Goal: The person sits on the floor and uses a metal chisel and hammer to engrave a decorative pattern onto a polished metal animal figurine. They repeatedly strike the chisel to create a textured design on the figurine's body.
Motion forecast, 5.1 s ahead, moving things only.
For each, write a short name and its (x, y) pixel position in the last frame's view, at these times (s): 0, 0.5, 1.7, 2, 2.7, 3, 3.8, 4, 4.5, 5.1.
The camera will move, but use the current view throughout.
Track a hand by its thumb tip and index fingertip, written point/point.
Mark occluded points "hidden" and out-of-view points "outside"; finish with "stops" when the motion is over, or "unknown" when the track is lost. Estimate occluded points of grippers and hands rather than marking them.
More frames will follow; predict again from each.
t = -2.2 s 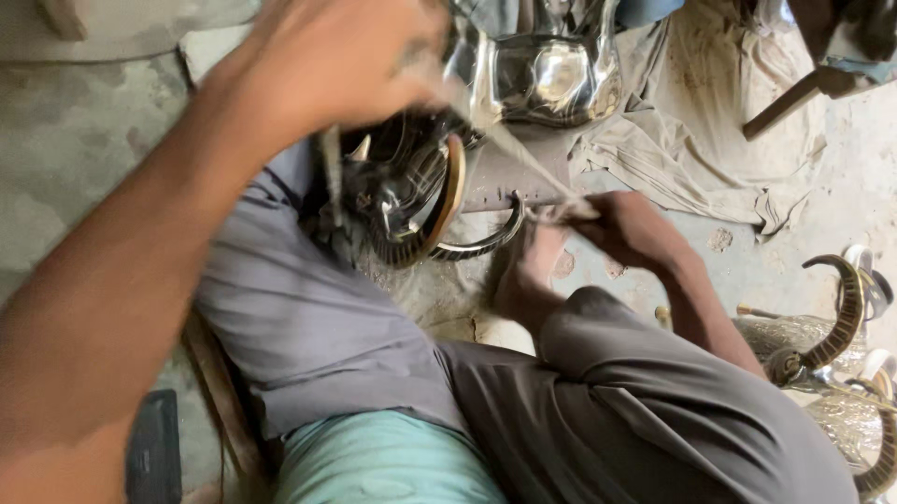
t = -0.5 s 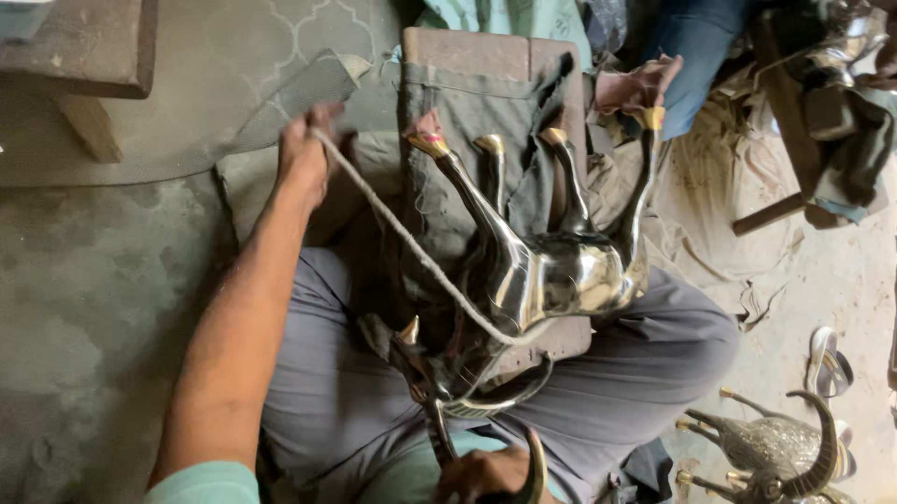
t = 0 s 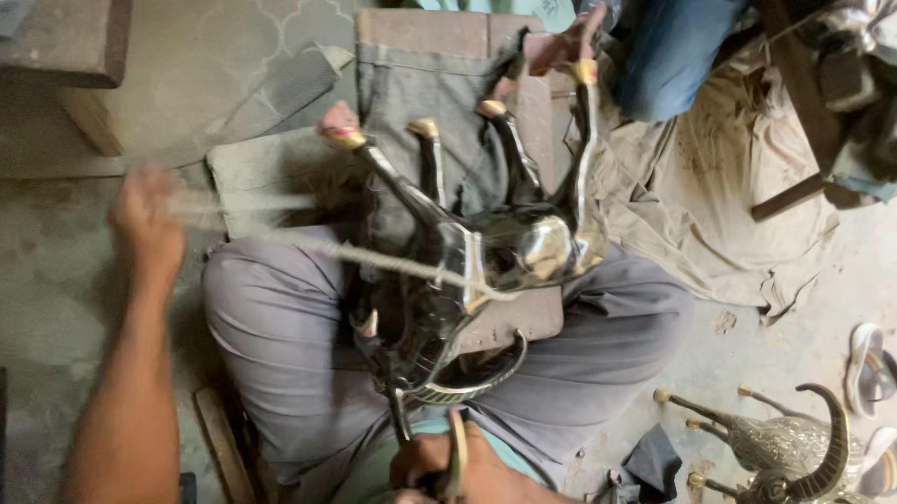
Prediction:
polished metal antelope figurine: (502, 255) (464, 292) (514, 286) stops
whitish rope: (357, 256) (391, 398) (443, 397) stops
metal chisel: hidden hidden (404, 281) (446, 265) (477, 279) (511, 282) (552, 353) (559, 323) (555, 318) (558, 301)
wooden mallet stick: hidden hidden hidden (631, 444) (701, 250) (696, 315) (605, 431) (556, 392) (645, 396) (639, 343)
left hand: (167, 182)/(173, 195) (237, 422)/(221, 397) (414, 292)/(410, 256) (476, 298)/(456, 265) (502, 297)/(480, 278) (524, 308)/(516, 269) (525, 335)/(546, 338) (537, 324)/(572, 317) (532, 324)/(569, 307) (525, 310)/(558, 292)
right hand: (406, 496)/(419, 480) outside (540, 435)/(557, 435) (604, 468)/(660, 464) (662, 247)/(648, 208) (687, 306)/(682, 274) (571, 421)/(604, 409) (551, 420)/(582, 396) (589, 429)/(626, 401) (610, 368)/(637, 343)

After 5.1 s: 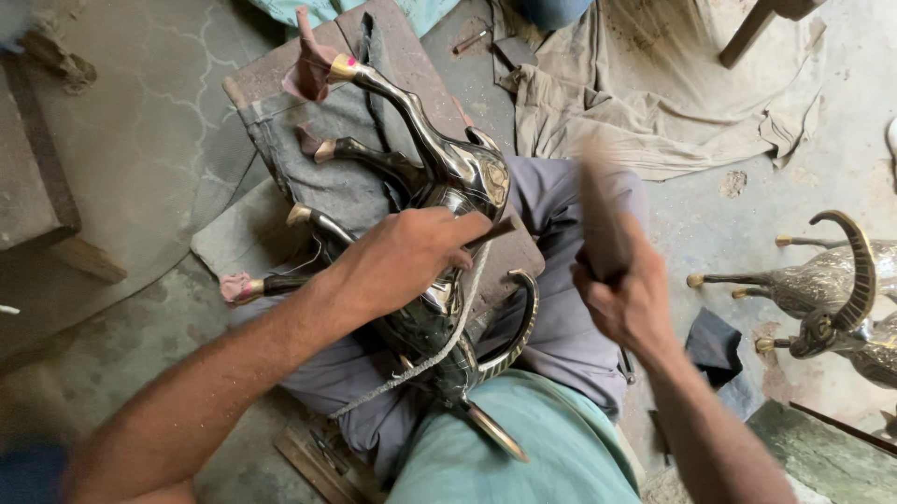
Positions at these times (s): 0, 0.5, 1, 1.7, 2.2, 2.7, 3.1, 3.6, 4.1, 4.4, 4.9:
metal chisel: (486, 235) (417, 217) (401, 229) (415, 244) (455, 239) (514, 268) (519, 297) (511, 255) (510, 260) (500, 256) (413, 220)
wooden mallet stick: (603, 231) (505, 148) (590, 180) (523, 170) (606, 214) (572, 307) (557, 325) (588, 284) (591, 300) (631, 301) (566, 234)
left hand: (463, 258)/(480, 227) (439, 245)/(415, 225) (431, 238)/(408, 227) (444, 256)/(420, 250) (466, 260)/(451, 232) (482, 279)/(498, 260) (484, 285)/(509, 277) (483, 274)/(499, 247) (480, 275)/(495, 252) (477, 276)/(498, 246) (445, 234)/(420, 226)
right hand: (586, 267)/(601, 232) (559, 163)/(540, 142) (597, 174)/(568, 141) (571, 170)/(538, 136) (624, 225)/(602, 179) (576, 344)/(597, 310) (557, 359)/(574, 318) (563, 321)/(592, 284) (583, 335)/(617, 306) (599, 322)/(636, 293) (594, 275)/(592, 216)

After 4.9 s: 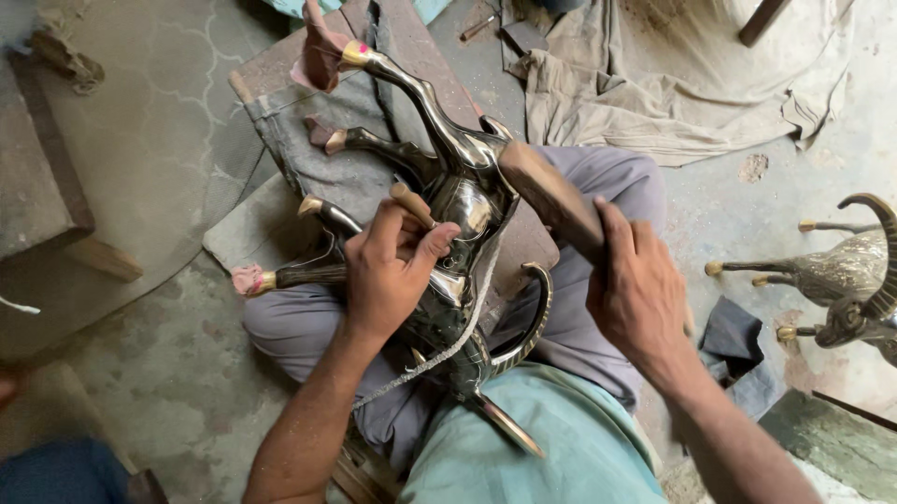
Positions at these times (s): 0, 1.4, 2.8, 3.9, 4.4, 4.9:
metal chisel: (419, 211) (501, 219) (477, 209) (467, 145) (534, 193) (527, 198)
wooden mallet stick: (577, 224) (654, 214) (611, 198) (608, 168) (628, 229) (622, 220)
left hand: (452, 225)/(426, 217) (486, 243)/(494, 210) (482, 233)/(476, 195) (485, 181)/(474, 142) (500, 200)/(551, 184) (490, 208)/(513, 188)
right hand: (607, 267)/(604, 205) (667, 252)/(679, 195) (651, 230)/(654, 171) (631, 226)/(630, 167) (607, 262)/(643, 223) (612, 253)/(658, 217)

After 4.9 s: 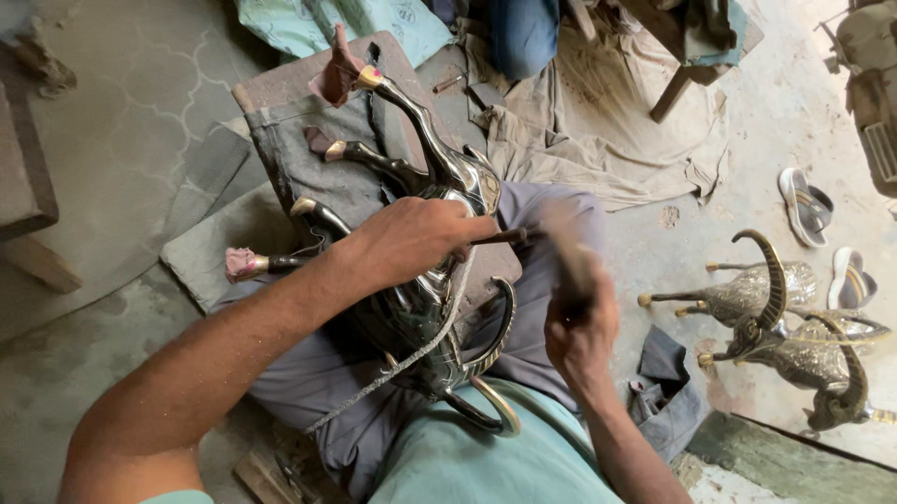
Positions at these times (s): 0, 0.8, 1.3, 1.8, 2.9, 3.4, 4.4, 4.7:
metal chisel: (496, 238) (416, 194) (379, 227) (421, 185) (461, 210) (490, 278) (487, 247) (466, 228)
wooden mallet stick: (572, 263) (538, 156) (529, 143) (566, 244) (562, 230) (587, 338) (607, 293) (554, 239)
left hand: (464, 246)/(485, 229) (434, 223)/(414, 195) (405, 234)/(382, 237) (434, 217)/(421, 184) (450, 242)/(445, 214) (451, 267)/(480, 267) (455, 260)/(485, 239) (452, 247)/(464, 220)
right hand: (564, 292)/(600, 260) (568, 165)/(546, 127) (476, 150)/(437, 115) (551, 291)/(576, 272) (555, 276)/(582, 245) (534, 341)/(560, 333) (554, 318)/(581, 284) (576, 276)/(590, 236)

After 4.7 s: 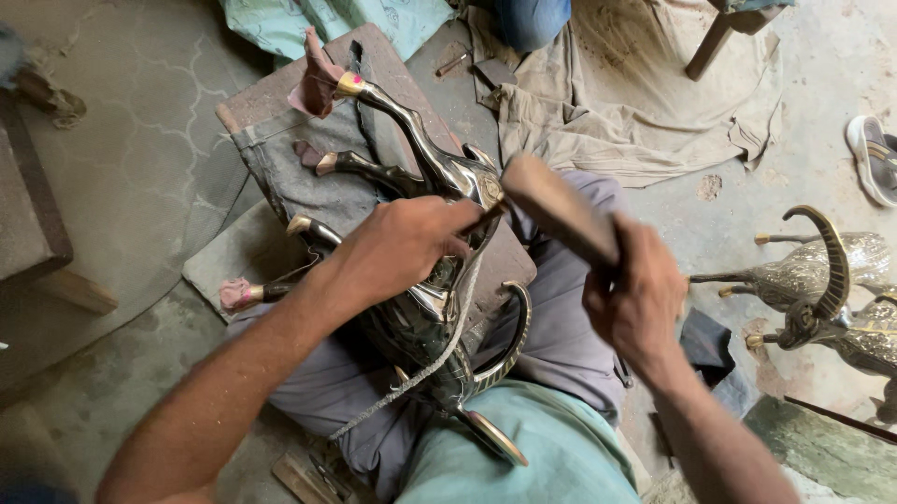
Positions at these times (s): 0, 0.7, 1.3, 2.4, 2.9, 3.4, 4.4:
metal chisel: (479, 221) (407, 219) (497, 272) (450, 221) (382, 212) (388, 215) (475, 280)
wooden mallet stick: (577, 224) (527, 127) (623, 305) (577, 219) (481, 136) (517, 132) (566, 293)
left hand: (465, 243)/(477, 213) (435, 236)/(416, 222) (458, 267)/(482, 262) (451, 242)/(448, 213) (417, 232)/(393, 230) (420, 234)/(397, 228) (435, 266)/(449, 258)
right hand: (602, 263)/(617, 220) (586, 171)/(565, 118) (591, 320)/(609, 289) (611, 221)/(607, 186) (511, 140)/(504, 110) (556, 135)/(529, 109) (575, 312)/(589, 285)

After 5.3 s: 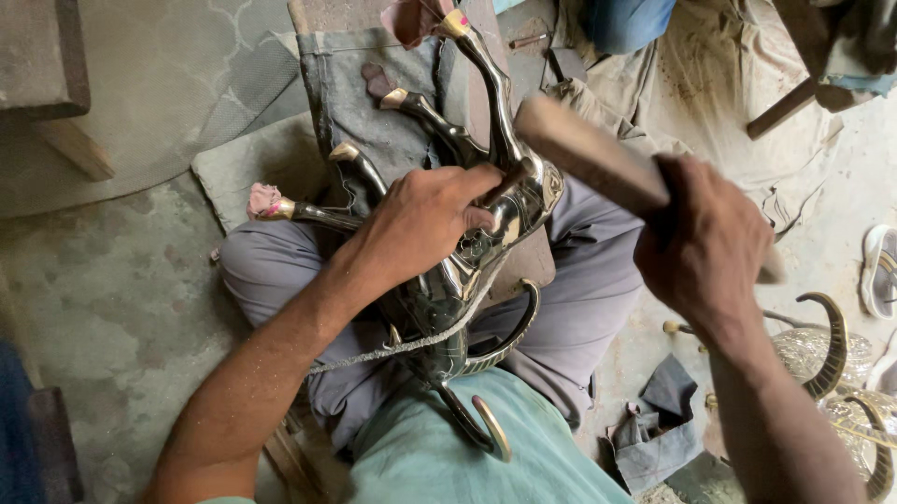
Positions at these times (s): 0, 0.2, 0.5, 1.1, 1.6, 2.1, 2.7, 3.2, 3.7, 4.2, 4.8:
metal chisel: (493, 193) (484, 176) (430, 178) (408, 196) (484, 198) (536, 262) (472, 159) (480, 166) (428, 154) (406, 147) (401, 165)
wooden mallet stick: (631, 179) (616, 158) (574, 122) (501, 112) (626, 179) (593, 301) (592, 226) (632, 128) (622, 176) (675, 270) (636, 256)
left hand: (498, 220)/(499, 176) (489, 211)/(480, 174) (459, 204)/(430, 192) (448, 215)/(420, 220) (483, 222)/(481, 195) (495, 246)/(504, 245) (483, 200)/(466, 165) (488, 206)/(475, 168) (457, 185)/(430, 180) (445, 161)/(421, 168) (443, 178)/(419, 183)
right hand: (656, 217)/(660, 163) (648, 181)/(635, 144) (603, 143)/(586, 104) (560, 130)/(522, 81) (655, 194)/(644, 152) (594, 322)/(622, 297) (603, 276)/(619, 229) (660, 169)/(653, 142) (661, 211)/(656, 164) (644, 299)/(662, 267) (612, 270)/(634, 250)

